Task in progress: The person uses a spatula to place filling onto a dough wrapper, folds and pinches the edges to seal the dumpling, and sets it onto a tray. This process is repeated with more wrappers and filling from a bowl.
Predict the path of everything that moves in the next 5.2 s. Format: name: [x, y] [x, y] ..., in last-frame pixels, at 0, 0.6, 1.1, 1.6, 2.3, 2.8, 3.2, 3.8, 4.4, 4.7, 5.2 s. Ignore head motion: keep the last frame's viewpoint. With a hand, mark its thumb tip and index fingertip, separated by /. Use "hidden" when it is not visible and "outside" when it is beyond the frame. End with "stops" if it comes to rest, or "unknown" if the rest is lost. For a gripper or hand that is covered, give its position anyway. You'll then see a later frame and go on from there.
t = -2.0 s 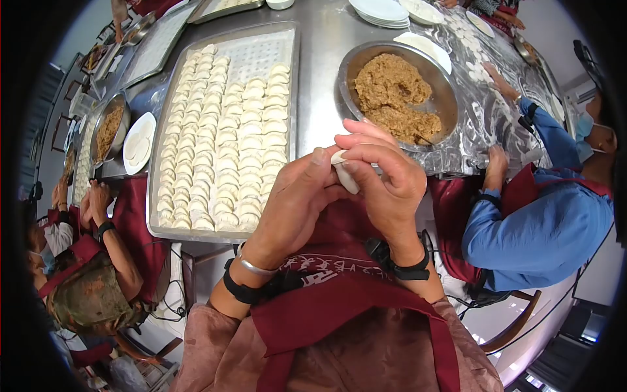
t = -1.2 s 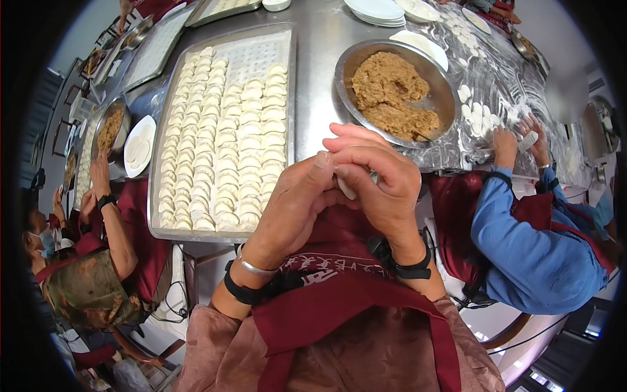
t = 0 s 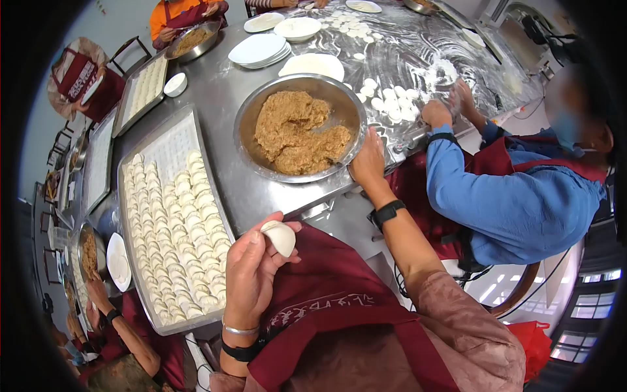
white crescent dumpling: [280, 237] [284, 232] [275, 246] [253, 234] [225, 239] [208, 226] [165, 206] [172, 163] [183, 166] stops
left hand: [253, 227]/[279, 216] [282, 240]/[282, 207] [275, 242]/[282, 227] [261, 240]/[253, 217] [195, 228]/[228, 212] [203, 227]/[211, 205] [165, 207]/[168, 194] [171, 166]/[176, 158] [181, 167]/[185, 160] [179, 166]/[184, 160] [166, 170]/[170, 160]
right hand: [354, 149]/[363, 129] [346, 189]/[342, 173] [265, 240]/[258, 230] [245, 241]/[237, 220] [226, 237]/[207, 213] [217, 215]/[210, 194] [276, 194]/[269, 184] [278, 197]/[267, 192] stops

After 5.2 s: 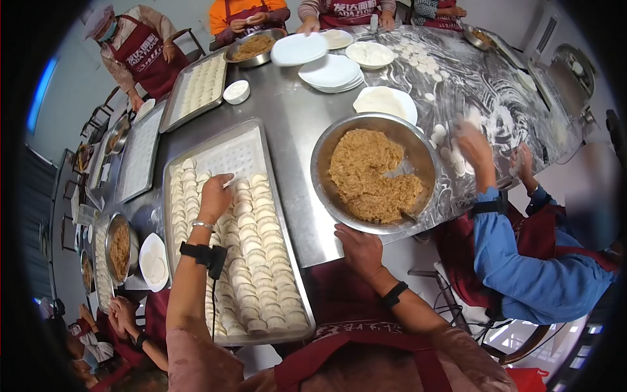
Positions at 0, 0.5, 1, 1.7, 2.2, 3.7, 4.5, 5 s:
steel bowl of filling: [376, 172] [376, 172] [369, 170] [316, 131] stops
white squarish plate: [385, 104] [385, 104] [385, 104] [385, 104] [391, 113] [362, 221] [402, 181] [406, 207]
pile of dough wrappers: [380, 103] [380, 103] [380, 103] [380, 103] [385, 113] [345, 214] [327, 209] [325, 211]
round dough wrapper: hidden hidden hidden hidden hidden hidden [377, 157] [370, 183]
left hand: [225, 187]/[231, 177] [179, 263]/[181, 250] [198, 358]/[196, 357] [236, 329]/[245, 325] [232, 329]/[246, 319] [378, 235]/[380, 208] [341, 236]/[336, 213] [347, 208]/[352, 214]
right hand: [346, 240]/[339, 234] [395, 235]/[390, 227] [406, 214]/[406, 206] [389, 146]/[384, 148] [397, 132]/[397, 129] [376, 252]/[368, 252] [410, 205]/[399, 206] [429, 234]/[415, 236]

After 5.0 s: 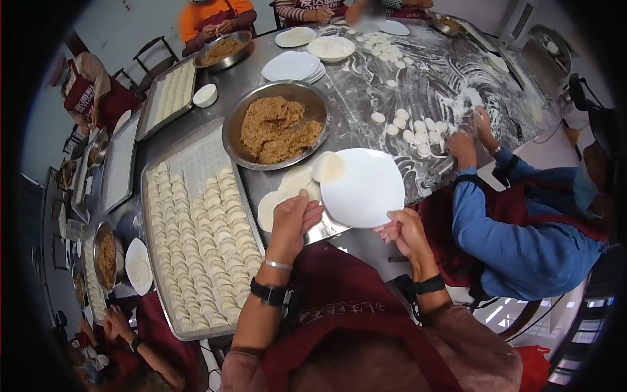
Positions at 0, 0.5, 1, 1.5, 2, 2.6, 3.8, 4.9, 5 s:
steel bowl of filling: [276, 124] [276, 124] [276, 124] [275, 126] [299, 136] [299, 136] [327, 161] [331, 169] [331, 169]
white squarish plate: [362, 187] [357, 150] [373, 104] [364, 107] stops
pile of dough wrappers: [286, 199] [286, 199] [286, 199] [286, 199] [286, 199] [275, 213] [267, 218] stops
round dough wrapper: [328, 168] [272, 213] [264, 252] [258, 270] [249, 281] [254, 282] [236, 272] [291, 229] [293, 228]
flat metal spatula: [363, 196] [363, 196] [363, 196] [363, 196] [363, 196] [363, 196] [363, 196] [375, 174] [371, 171]
left hand: [305, 193]/[312, 199] [259, 212]/[266, 204] [250, 250]/[256, 244] [245, 268]/[249, 262] [235, 278]/[239, 274] [244, 281]/[246, 275] [223, 272]/[227, 262] [282, 226]/[288, 212] [284, 225]/[291, 212]
right hand: [391, 214]/[378, 217] [373, 171]/[365, 175] [365, 124]/[359, 123] [315, 133]/[316, 143] [350, 165]/[344, 168] [279, 224]/[289, 199] [358, 199]/[357, 208] [382, 176]/[382, 172] [392, 159]/[390, 155]

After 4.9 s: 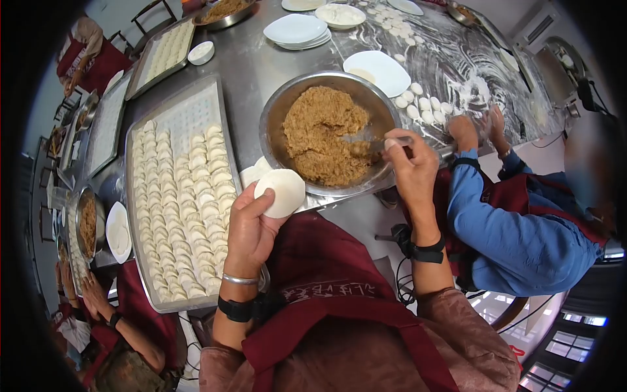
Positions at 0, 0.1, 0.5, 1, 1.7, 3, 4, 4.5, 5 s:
round dough wrapper: [280, 193] [283, 192] [285, 194] [284, 186] [284, 189] [279, 189] [303, 164] [285, 162] [278, 170]
flat metal spatula: [377, 143] [373, 139] [353, 75] [325, 101] [316, 108] [381, 118] [334, 163] [360, 151] [286, 167]
left hand: [271, 189]/[278, 174] [274, 188]/[283, 174] [276, 189]/[284, 177] [281, 187]/[286, 171] [281, 189]/[286, 174] [272, 189]/[279, 172] [300, 178]/[301, 144] [262, 165]/[280, 141] [215, 159]/[280, 137]
right hand: [387, 144]/[387, 140] [399, 128]/[397, 124] [363, 62]/[362, 65] [325, 93]/[327, 94] [316, 100]/[316, 97] [393, 115]/[390, 112] [371, 167]/[361, 162] [407, 167]/[395, 155] [324, 222]/[314, 216]

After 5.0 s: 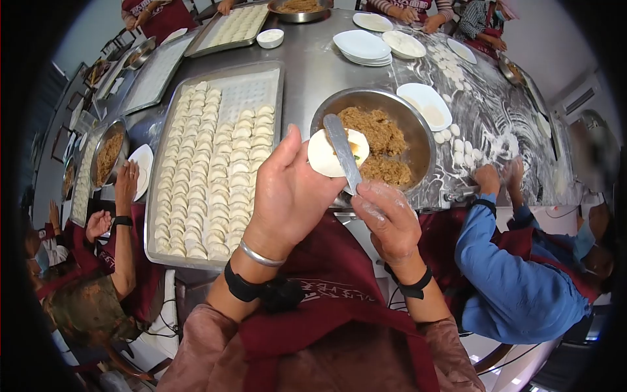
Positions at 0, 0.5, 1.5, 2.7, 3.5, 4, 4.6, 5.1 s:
round dough wrapper: [338, 152] [323, 154] [329, 171] [337, 180] [344, 184] [335, 192] [330, 168] [328, 175]
flat metal spatula: [343, 153] [385, 190] [403, 163] [374, 180] hidden hidden [408, 192] [408, 192]
left hand: [289, 123]/[346, 126] [285, 135]/[324, 136] [304, 153]/[327, 152] [308, 156]/[342, 159] [317, 160]/[346, 162] [349, 199]/[355, 180] [320, 171]/[323, 153] [325, 179]/[328, 160]
right hand: [359, 211]/[356, 200] [433, 215]/[425, 211] [431, 170]/[427, 166] [419, 174]/[409, 172] [370, 209]/[370, 191] [351, 193]/[349, 184] [343, 180]/[349, 164] [342, 179]/[351, 172]

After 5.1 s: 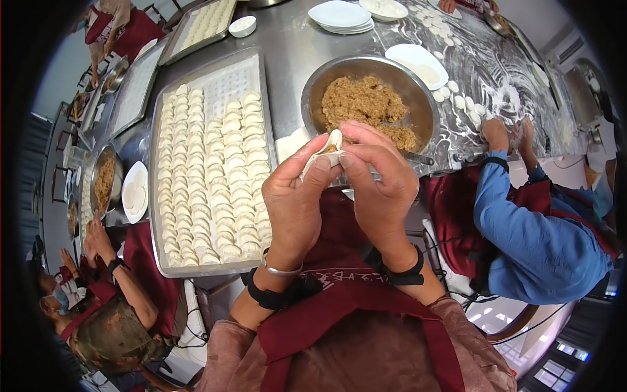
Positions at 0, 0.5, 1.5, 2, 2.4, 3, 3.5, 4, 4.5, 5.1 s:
round dough wrapper: [326, 153] [328, 158] [327, 176] [332, 185] [323, 166] [315, 180] [320, 188] [317, 188] [331, 205] [312, 194]
left hand: [323, 158]/[323, 137] [322, 163]/[324, 141] [331, 176]/[333, 151] [335, 187]/[341, 154] [325, 177]/[325, 149] [319, 183]/[319, 151] [329, 198]/[329, 160] [320, 193]/[317, 153] [328, 206]/[332, 175] [325, 200]/[326, 174]
right hand: [342, 155]/[351, 146] [336, 164]/[339, 142] [339, 175]/[340, 160] [339, 187]/[335, 167] [336, 173]/[338, 164] [317, 181]/[315, 163] [311, 194]/[309, 166] [316, 187]/[315, 173] [315, 203]/[310, 189] [312, 204]/[305, 180]

